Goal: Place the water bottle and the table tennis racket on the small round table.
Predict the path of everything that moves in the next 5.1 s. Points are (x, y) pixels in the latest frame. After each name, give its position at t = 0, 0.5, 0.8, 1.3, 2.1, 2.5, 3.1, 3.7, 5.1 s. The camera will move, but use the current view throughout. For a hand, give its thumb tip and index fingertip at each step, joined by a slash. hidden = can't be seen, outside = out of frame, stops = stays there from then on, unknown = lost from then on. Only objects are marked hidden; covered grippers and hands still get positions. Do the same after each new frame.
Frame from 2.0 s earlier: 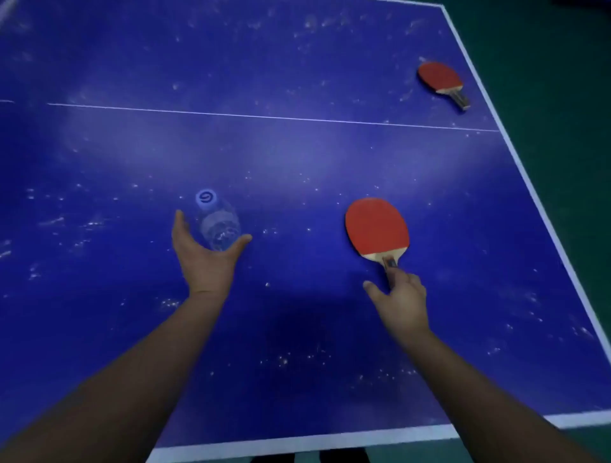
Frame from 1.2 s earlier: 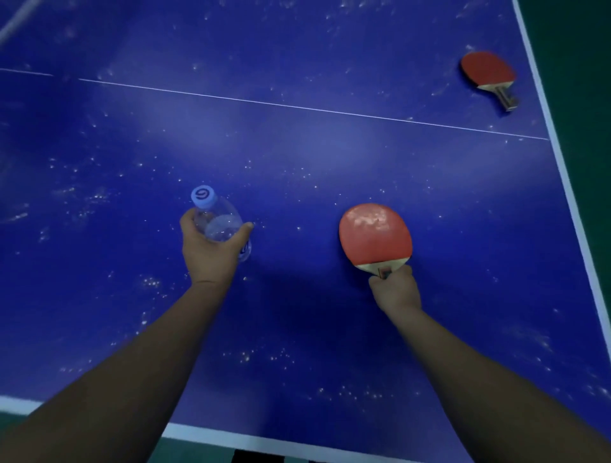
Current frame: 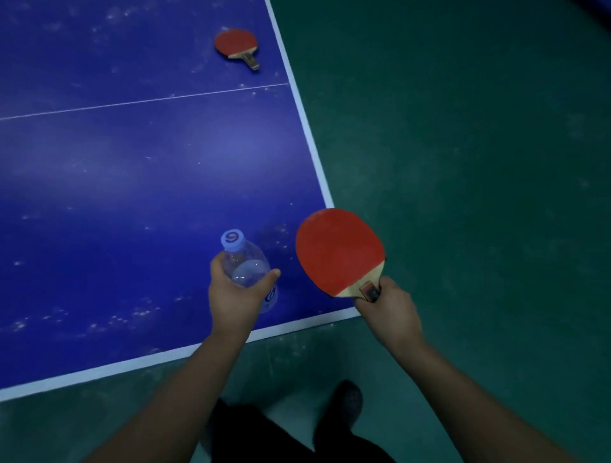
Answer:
clear water bottle with blue cap: (248, 269) (307, 198) (309, 148) (292, 82) (221, 46) (207, 44) (215, 49) (272, 16) outside
red table tennis racket: (343, 256) (377, 176) (366, 125) (330, 58) (238, 31) (234, 36) (243, 29) (316, 6) outside
red table tennis racket: (237, 45) (237, 45) (237, 45) (237, 45) (237, 45) (238, 44) (239, 43) (309, 20) outside
left hand: (276, 269)/(234, 252) (331, 196)/(294, 190) (329, 143)/(298, 146) (307, 75)/(278, 82) (236, 40)/(212, 45) (223, 42)/(200, 40) (229, 42)/(205, 49) (288, 15)/(264, 14) outside
right hand: (360, 300)/(373, 299) (402, 209)/(413, 202) (392, 150)/(399, 143) (352, 79)/(359, 74) (249, 51)/(259, 53) (238, 60)/(256, 58) (258, 57)/(264, 56) (329, 38)/(334, 31) outside

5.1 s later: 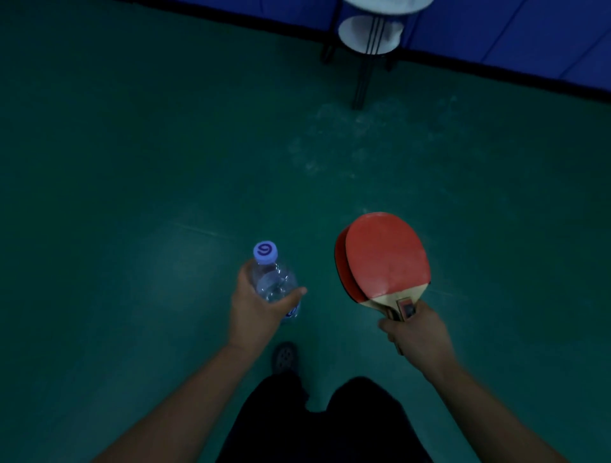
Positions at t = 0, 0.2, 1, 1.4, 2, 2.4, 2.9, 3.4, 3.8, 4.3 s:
clear water bottle with blue cap: (275, 280) (305, 196) (375, 8) outside outside outside outside outside stops
red table tennis racket: (389, 260) (407, 192) (433, 15) outside outside outside outside outside outside outside
red table tennis racket: (368, 269) (386, 198) (421, 17) outside outside outside outside outside outside outside
left hand: (300, 293)/(270, 267) (327, 212)/(299, 189) (389, 20)/(367, 8) outside outside outside outside outside outside outside
right hand: (381, 325)/(396, 321) (395, 251)/(411, 249) (431, 56)/(439, 56) outside outside outside outside outside outside outside

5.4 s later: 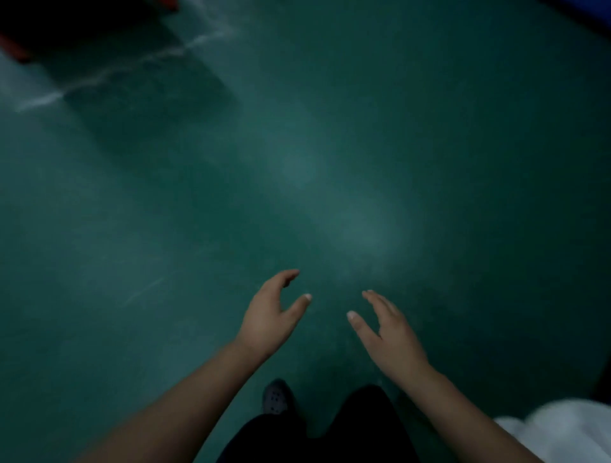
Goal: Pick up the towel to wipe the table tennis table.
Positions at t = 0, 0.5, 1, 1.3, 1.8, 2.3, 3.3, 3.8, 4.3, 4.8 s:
left hand: (310, 295)/(297, 271) (60, 205)/(40, 190) outside outside outside outside outside outside outside outside
right hand: (348, 311)/(363, 293) (117, 184)/(135, 171) outside outside outside outside outside outside outside outside

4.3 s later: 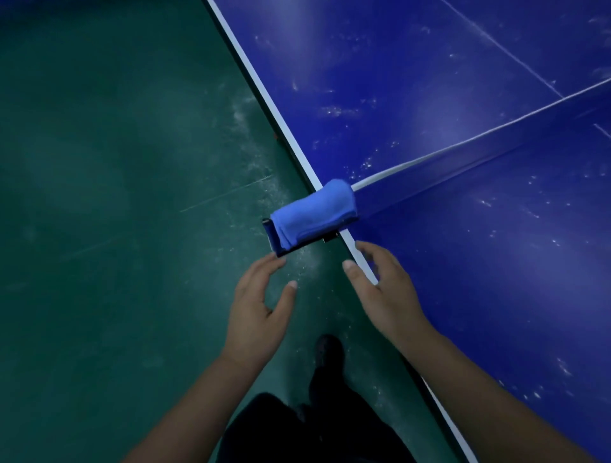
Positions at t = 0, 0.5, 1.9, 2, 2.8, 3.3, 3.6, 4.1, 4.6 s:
folded blue towel: (314, 214) (318, 212) (399, 270) (448, 244) (425, 229) (409, 275) (520, 277) (534, 311) (498, 355)
left hand: (293, 283)/(287, 263) (295, 225)/(290, 208) (354, 258)/(345, 239) (352, 257)/(343, 235) (345, 256)/(335, 238) (369, 250)/(360, 236) (398, 260)/(393, 239) (398, 264)/(396, 239) (396, 275)/(403, 253)
right hand: (348, 261)/(355, 238) (335, 196)/(341, 209) (382, 263)/(384, 243) (429, 232)/(438, 217) (403, 217)/(413, 201) (387, 269)/(390, 247) (503, 261)/(519, 249) (514, 288)/(536, 280) (485, 323)/(515, 321)

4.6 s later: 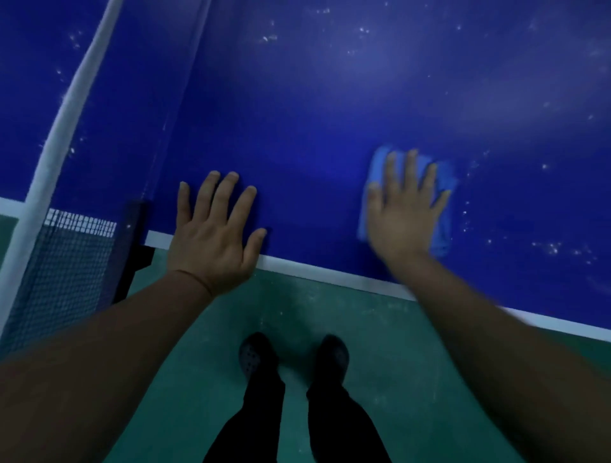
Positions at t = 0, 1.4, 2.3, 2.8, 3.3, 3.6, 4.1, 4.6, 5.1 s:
folded blue towel: (407, 201) (305, 178) (272, 18) (313, 52) (354, 63) (373, 49) (360, 43) outside outside
left hand: (260, 225)/(243, 188) (253, 225)/(235, 192) (234, 188)/(210, 163) (234, 189)/(211, 160) (234, 187)/(208, 162) (245, 118)/(224, 90) (275, 42)/(254, 19) (273, 36)/(257, 13) (271, 40)/(257, 13)
right hand: (377, 183)/(395, 154) (267, 191)/(262, 157) (235, 19)/outside (280, 56)/(272, 26) (327, 80)/(312, 58) (343, 53)/(335, 22) (333, 59)/(317, 36) outside outside

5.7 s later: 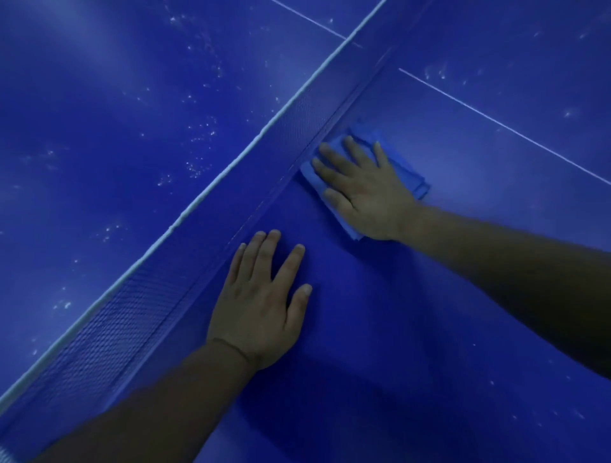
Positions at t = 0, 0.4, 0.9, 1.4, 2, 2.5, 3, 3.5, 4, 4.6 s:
folded blue towel: (364, 182) (378, 155) (413, 107) (521, 149) (505, 166) (528, 190) (563, 208) outside (585, 207) (591, 262)
left hand: (301, 280)/(291, 246) (338, 223)/(335, 193) stops
right hand: (329, 191)/(319, 164) (341, 164)/(333, 142) (378, 94)/(387, 82) (505, 126)/(529, 117) (488, 137)/(508, 125) (504, 168)/(521, 155) (530, 189)/(543, 170) (599, 196)/outside (552, 190)/(559, 168) (550, 252)/(555, 221)

